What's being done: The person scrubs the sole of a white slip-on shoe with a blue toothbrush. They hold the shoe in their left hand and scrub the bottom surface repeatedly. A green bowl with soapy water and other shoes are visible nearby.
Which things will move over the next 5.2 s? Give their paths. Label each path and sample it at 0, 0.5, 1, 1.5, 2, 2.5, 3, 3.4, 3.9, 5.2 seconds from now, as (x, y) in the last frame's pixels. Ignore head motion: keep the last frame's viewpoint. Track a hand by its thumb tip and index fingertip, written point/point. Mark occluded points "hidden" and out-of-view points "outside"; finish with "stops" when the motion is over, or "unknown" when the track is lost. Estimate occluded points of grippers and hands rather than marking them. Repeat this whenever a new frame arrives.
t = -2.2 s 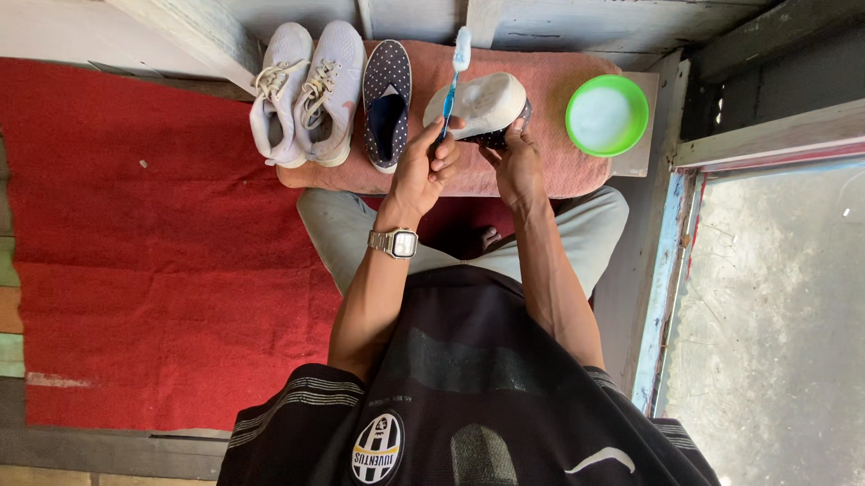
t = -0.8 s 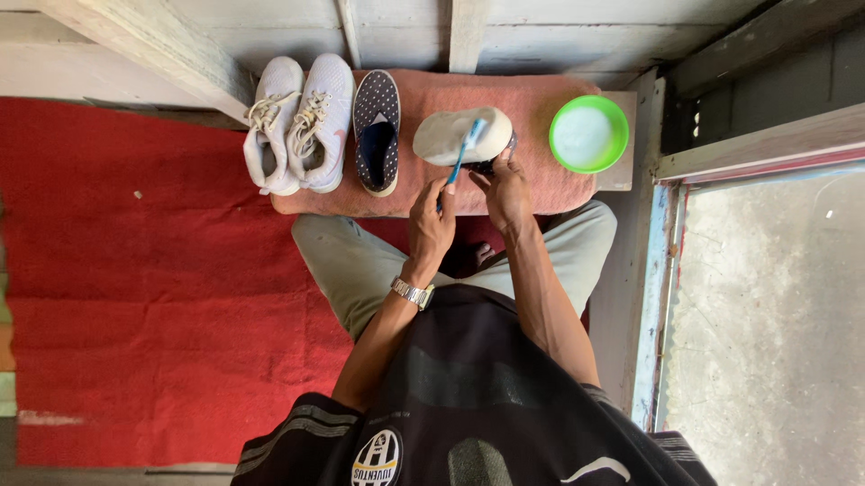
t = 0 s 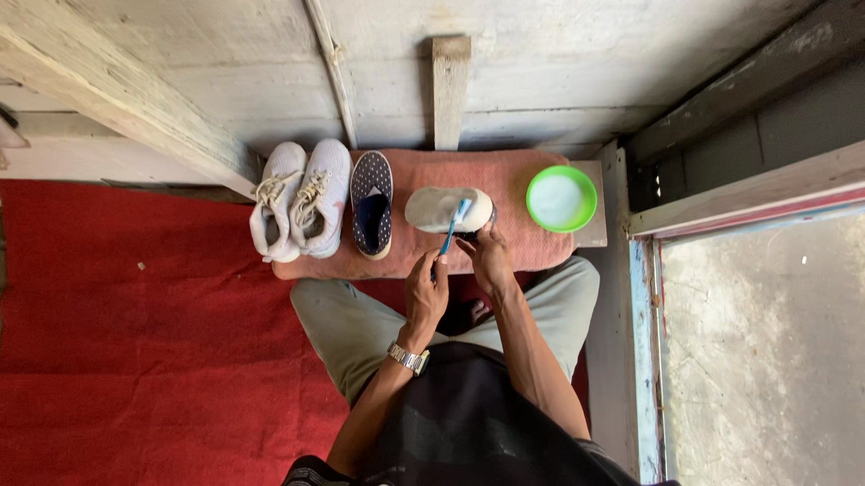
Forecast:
blue toothbrush: (450, 235) (450, 235) (447, 230) (436, 233) (419, 233) (420, 231) (419, 233) (417, 232) (426, 234) (429, 240)
polka-dot slip-on shoe with white sole: (450, 211) (448, 214) (448, 214) (448, 217) (449, 218) (453, 218) (456, 225) stops
left hand: (441, 259)/(441, 251) (444, 257)/(443, 249) (441, 252)/(442, 245) (433, 252)/(433, 246) (415, 252)/(417, 247) (413, 244)/(414, 240) (413, 247)/(415, 243) (413, 248)/(413, 242) (419, 251)/(418, 244) (425, 256)/(425, 249)
right hand: (487, 223)/(477, 210) (485, 224)/(472, 213) (485, 225)/(471, 216) (485, 226)/(470, 217) (484, 228)/(470, 218) (493, 231)/(479, 218) (492, 240)/(485, 223) stops

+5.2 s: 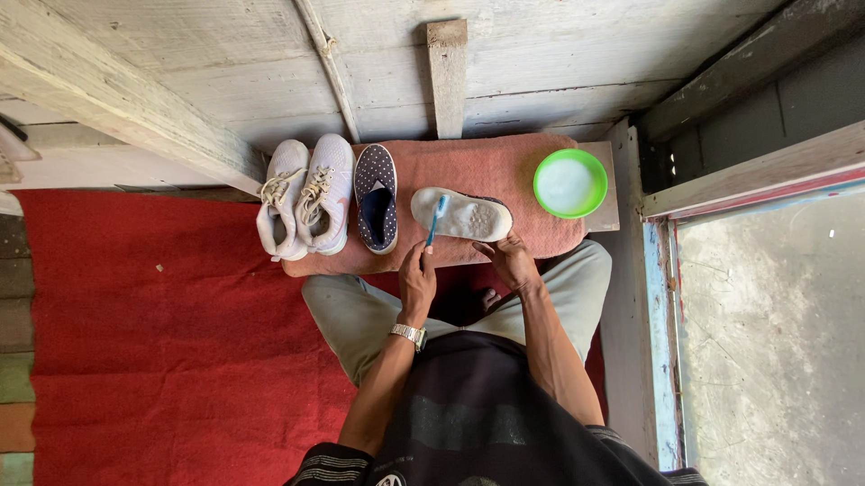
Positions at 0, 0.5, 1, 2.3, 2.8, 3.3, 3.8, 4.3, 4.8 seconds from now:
blue toothbrush: (432, 229) (445, 234) (412, 222) (435, 228) (427, 228) (436, 233) (441, 230) (431, 227) (426, 227)
left hand: (429, 246)/(429, 239) (437, 252)/(437, 243) (411, 236)/(412, 233) (431, 243)/(429, 235) (421, 245)/(422, 237) (432, 250)/(431, 243) (437, 247)/(438, 241) (427, 244)/(429, 239) (426, 243)/(428, 237)

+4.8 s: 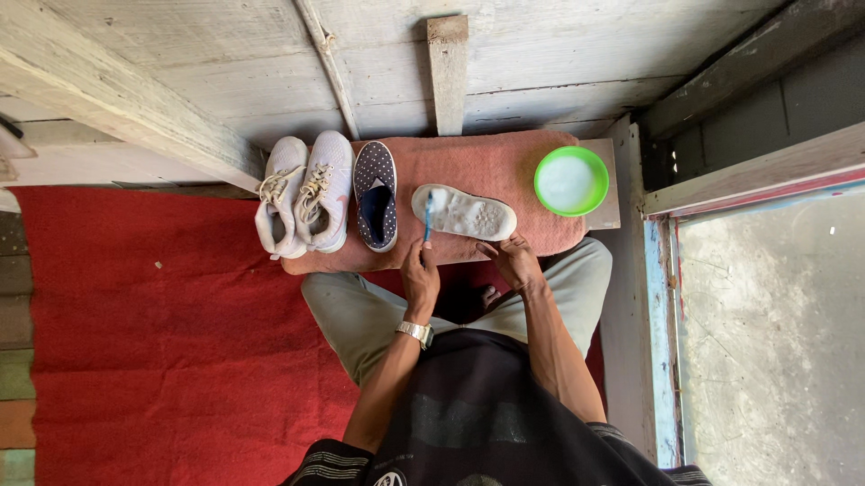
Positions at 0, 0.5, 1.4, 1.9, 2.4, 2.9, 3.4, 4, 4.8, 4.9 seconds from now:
blue toothbrush: (427, 225) (423, 223) (428, 223) (424, 223) (435, 228) (470, 242) (462, 239) (467, 240) (458, 235) (473, 238)
left hand: (427, 241)/(429, 235) (426, 240)/(426, 233) (428, 241)/(427, 234) (425, 241)/(425, 236) (432, 245)/(433, 239) (464, 259)/(462, 250) (454, 255)/(454, 247) (456, 259)/(455, 250) (451, 256)/(453, 246) (465, 261)/(467, 251)

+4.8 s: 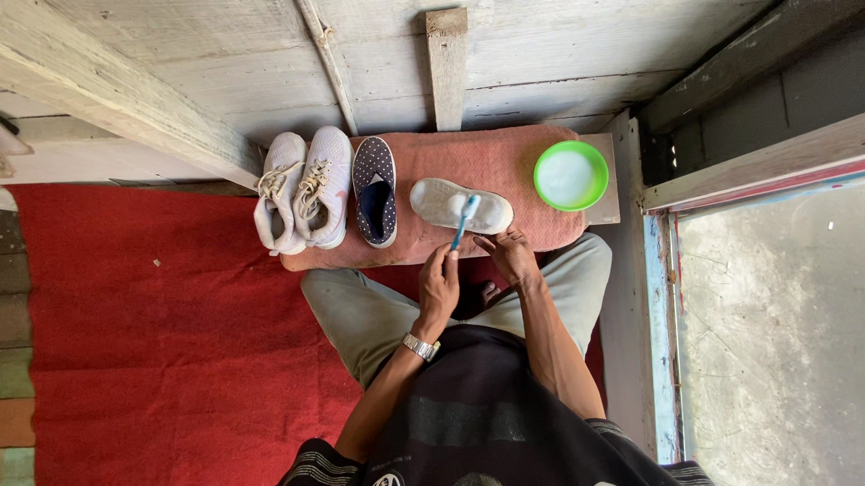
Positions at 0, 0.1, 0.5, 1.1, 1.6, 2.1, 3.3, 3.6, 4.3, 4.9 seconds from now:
blue toothbrush: (459, 231) (474, 234) (460, 232) (442, 225) (439, 224) (448, 227) (411, 213) (407, 221) (429, 221) (426, 219)
left hand: (452, 252)/(454, 243) (467, 257)/(468, 247) (455, 256)/(459, 247) (436, 244)/(438, 236) (434, 242)/(436, 233) (440, 245)/(439, 235) (412, 232)/(410, 225) (407, 236)/(407, 231) (432, 235)/(432, 229) (425, 237)/(423, 228)
right hand: (496, 222)/(487, 212) (496, 223)/(488, 215) (499, 221)/(489, 212) (499, 220)/(489, 211) (498, 221)/(490, 211) (497, 222)/(489, 212) (498, 220)/(490, 209) (501, 222)/(495, 208) (502, 241)/(498, 215) (498, 236)/(498, 215)

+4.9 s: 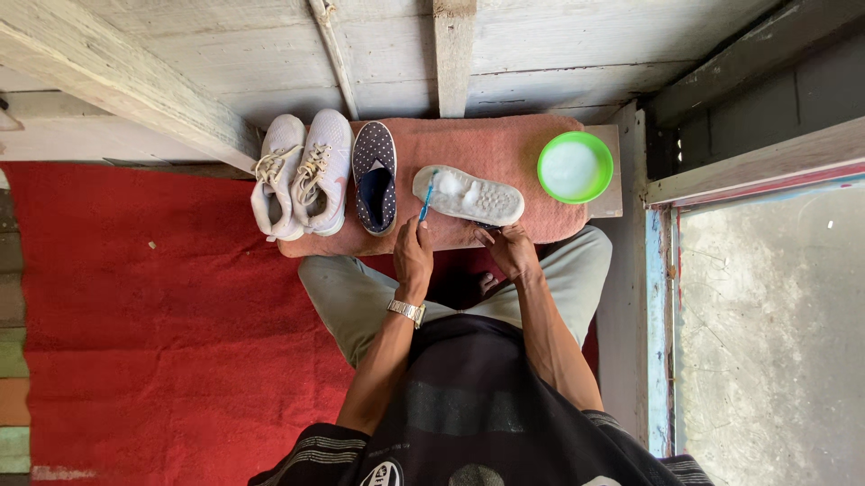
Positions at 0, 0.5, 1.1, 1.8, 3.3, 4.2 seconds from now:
blue toothbrush: (426, 205) (426, 208) (445, 214) (424, 205) (447, 207) (452, 211)
left hand: (424, 223)/(422, 215) (424, 228)/(421, 220) (437, 228)/(438, 219) (422, 225)/(421, 217) (440, 229)/(441, 220) (446, 232)/(447, 223)
right hand: (498, 225)/(498, 204) (495, 219)/(496, 198) (499, 209)/(492, 193) (498, 206)/(492, 194) (497, 203)/(487, 193) (492, 203)/(484, 194)

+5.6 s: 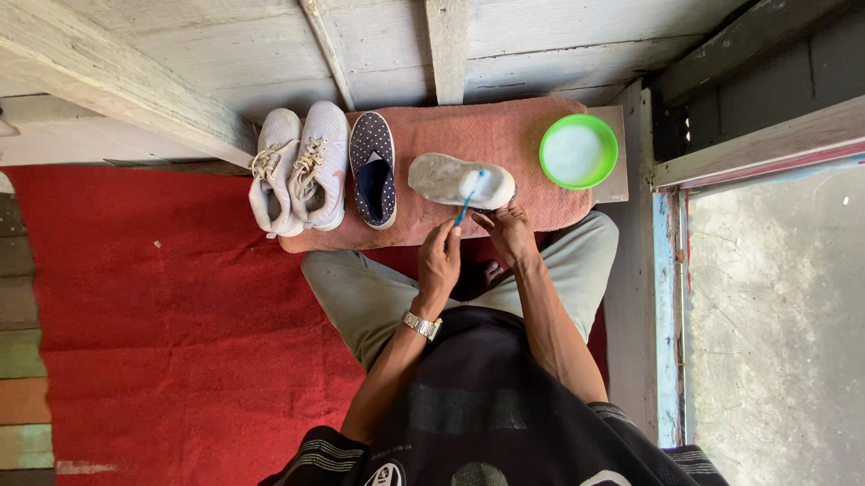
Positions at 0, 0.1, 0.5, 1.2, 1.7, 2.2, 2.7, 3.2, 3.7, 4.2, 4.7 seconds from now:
blue toothbrush: (465, 207) (456, 204) (452, 204) (455, 203) (445, 202) (436, 203) stops
left hand: (461, 229)/(460, 220) (449, 225)/(450, 214) (447, 227)/(449, 216) (448, 227)/(449, 218) (439, 225)/(438, 216) (433, 225)/(433, 217) (438, 224)/(440, 215) (433, 225)/(433, 216) stops

